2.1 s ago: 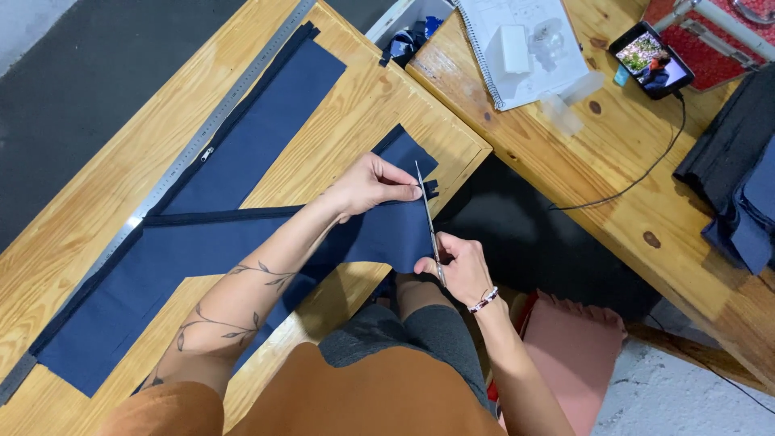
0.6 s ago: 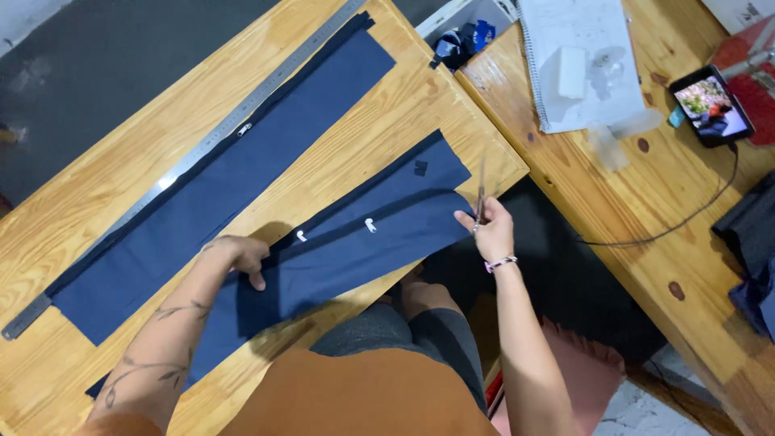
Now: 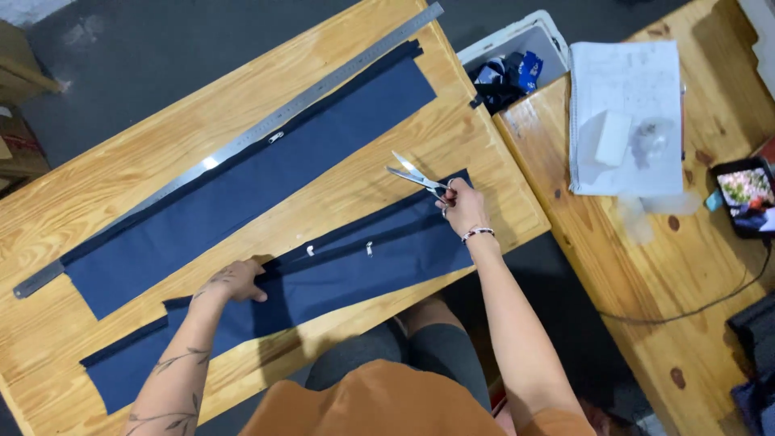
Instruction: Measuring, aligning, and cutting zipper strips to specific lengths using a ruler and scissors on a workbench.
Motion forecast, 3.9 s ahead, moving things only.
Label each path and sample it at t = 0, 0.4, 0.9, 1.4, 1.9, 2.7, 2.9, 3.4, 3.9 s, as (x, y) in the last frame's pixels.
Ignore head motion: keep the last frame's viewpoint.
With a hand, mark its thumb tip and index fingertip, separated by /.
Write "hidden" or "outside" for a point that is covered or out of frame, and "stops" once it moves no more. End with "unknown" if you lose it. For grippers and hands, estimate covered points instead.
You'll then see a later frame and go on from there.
metal scissors: (426, 183) (465, 87) (500, 55) (485, 79) (463, 171) (485, 283) (486, 300) (476, 284) (478, 279)
short navy zipper strip: (327, 277) (304, 296) (303, 286) (314, 274) stops
navy zipper strip: (248, 188) (248, 188) (248, 188) (248, 188) (237, 203) (253, 228) (262, 224) stops
black zipper offcut: (449, 194) (479, 100) hidden hidden hidden hidden hidden hidden hidden
left hand: (267, 298)/(260, 272) (253, 303)/(236, 282) (397, 242)/(381, 216) (373, 161)/(354, 150) (354, 104)/(350, 93) (454, 206)/(460, 205) (464, 233)/(457, 240) (480, 252)/(480, 254) (482, 240)/(484, 243)
right hand: (437, 205)/(446, 199) (470, 115)/(485, 106) (511, 78)/(518, 71) (476, 109)/(499, 103) (443, 194)/(457, 192) (452, 303)/(463, 298) (459, 336)/(466, 316) (444, 314)/(456, 313) (446, 307)/(462, 315)

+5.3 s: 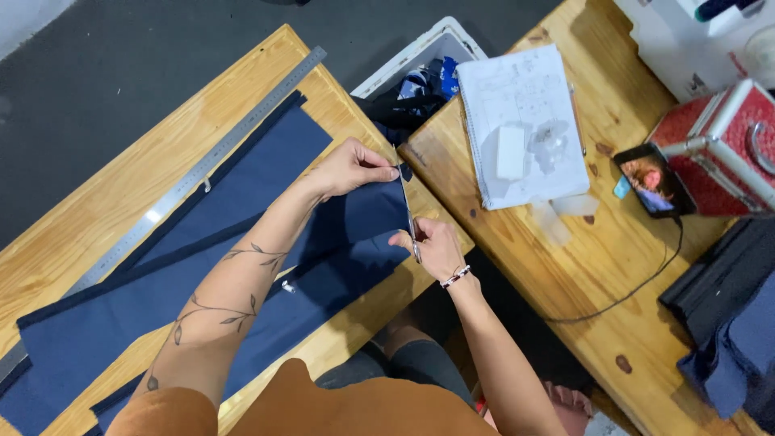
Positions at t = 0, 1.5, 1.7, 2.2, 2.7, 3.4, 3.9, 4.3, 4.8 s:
metal scissors: (408, 213) (483, 165) (443, 201) (388, 209) (395, 219) (410, 215) (399, 244) (396, 265) (388, 280)
navy zipper strip: (200, 272) (265, 263) (279, 301) (263, 331) (274, 331) stops
navy zipper strip: (212, 208) (212, 208) (212, 208) (212, 208) (164, 275) (187, 293) (180, 298) (167, 315) (159, 335)
left hand: (396, 176)/(399, 172) (241, 285)/(228, 253) (146, 369)/(139, 335) outside/(88, 428) (256, 205)/(241, 186) (349, 172)/(335, 158) (367, 203)/(371, 199) (372, 236)/(374, 236) (361, 255)/(364, 245)
right hand: (389, 234)/(417, 247) (437, 181)/(459, 189) (418, 214)/(441, 221) (388, 232)/(405, 234) (374, 242)/(402, 243) (390, 237)/(409, 241) (387, 280)/(401, 269) (375, 301)/(400, 303) (369, 318)/(396, 322)

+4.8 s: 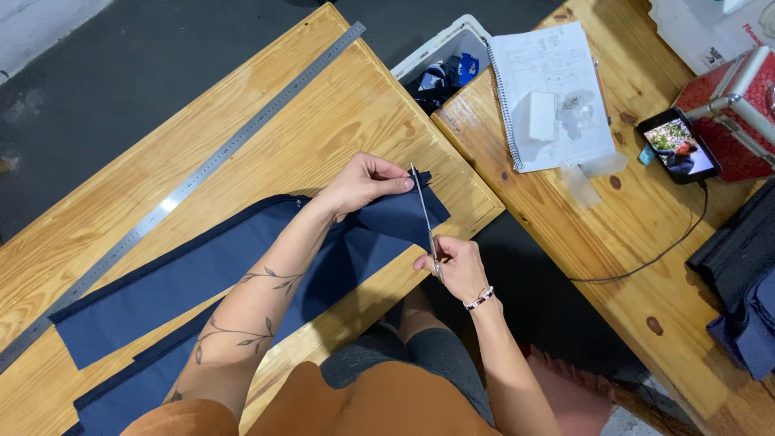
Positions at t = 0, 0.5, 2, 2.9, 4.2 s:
metal scissors: (429, 225) (428, 212) (479, 105) (516, 137) (375, 120)
navy zipper strip: (224, 254) (228, 248) (266, 201) (306, 241) (278, 253)
left hand: (412, 187)/(412, 181) (415, 175)/(417, 168) (439, 78)/(434, 69) (244, 271)/(229, 252) (194, 357)/(159, 355)
right hand: (411, 261)/(435, 266) (408, 243)/(434, 252) (456, 117)/(469, 129) (473, 155)/(493, 159) (371, 144)/(408, 149)

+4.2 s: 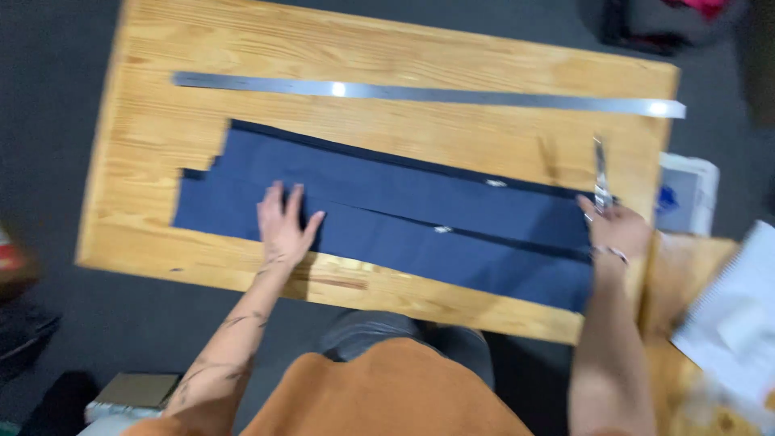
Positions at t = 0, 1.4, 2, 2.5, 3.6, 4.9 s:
metal scissors: (601, 184) hidden (626, 268) stops
short navy zipper strip: hidden (438, 248) (438, 248) (438, 248) (438, 248) (417, 240)
navy zipper strip: (406, 191) (414, 196) (371, 245) (393, 251) (426, 163) (412, 170)
left hand: (320, 214)/(300, 187) (258, 157)/(225, 141) (211, 204)/(191, 200) (221, 197)/(202, 190) (226, 108)/(228, 114) (279, 197)/(255, 199)
right hand: (580, 198)/(605, 232) (618, 245)/(638, 247) (565, 293)/(582, 298) (580, 290)/(598, 296) (631, 202)/(639, 204) (559, 267)/(588, 276)

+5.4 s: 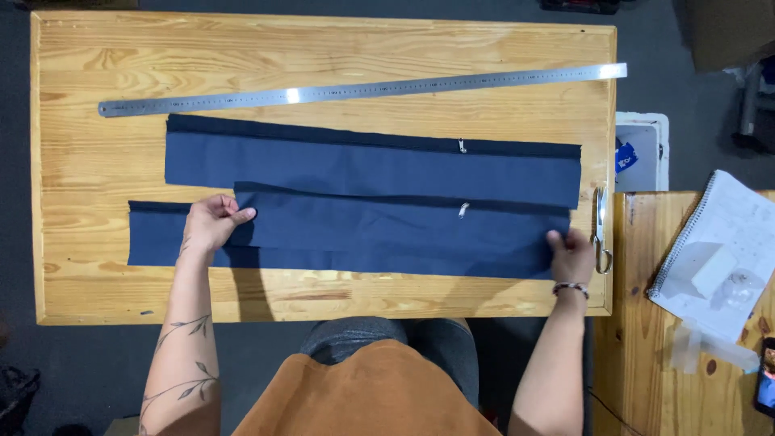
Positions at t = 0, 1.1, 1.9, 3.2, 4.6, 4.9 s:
short navy zipper strip: (402, 234) (426, 139) (418, 141) (409, 156) (385, 241) (371, 244)
navy zipper strip: (373, 163) (373, 163) (373, 163) (195, 144) (158, 234) (149, 236)
left hand: (250, 213)/(239, 212) (240, 136)/(220, 126) (288, 166)/(245, 137) (278, 156)/(270, 118) (246, 223)/(236, 212) (236, 222)/(233, 207)
right hand: (549, 234)/(559, 238) (555, 179)/(579, 179) (558, 181)/(583, 171) (510, 175)/(522, 136) (497, 232)/(501, 213) (493, 232)/(503, 214)

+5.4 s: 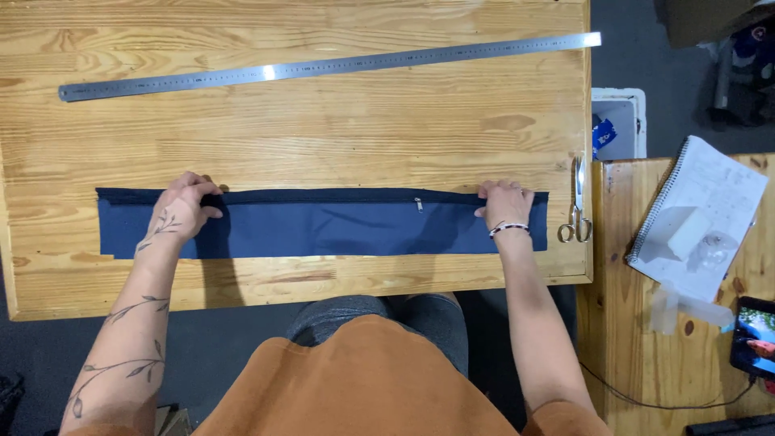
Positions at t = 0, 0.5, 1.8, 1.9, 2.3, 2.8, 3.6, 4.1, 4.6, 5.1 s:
metal scissors: (576, 203) (576, 203) (576, 203) (576, 203) (576, 203) (576, 203) (615, 227) (693, 347) (742, 338) (742, 338)
short navy zipper strip: (369, 223) (368, 225) (292, 31) (289, 19) (284, 4) (768, 163) stops
navy zipper strip: (133, 223) (124, 226) (34, 25) (29, 14) outside outside hidden hidden hidden hidden
left hand: (219, 214)/(218, 195) (222, 214)/(221, 192) (142, 62)/(121, 53) (135, 54)/(115, 52) (134, 45)/(96, 37) (397, 73)/(398, 70) (593, 223)/(596, 213) (650, 275)/(654, 263) outside outside
right hand: (478, 212)/(483, 199) (481, 216)/(483, 194) (430, 45)/(419, 37) (428, 35)/(412, 24) (405, 38)/(412, 15) (449, 122)/(461, 113) (601, 242)/(612, 239) (671, 351)/(686, 351) (687, 327)/(727, 320) (650, 330)/(673, 326)

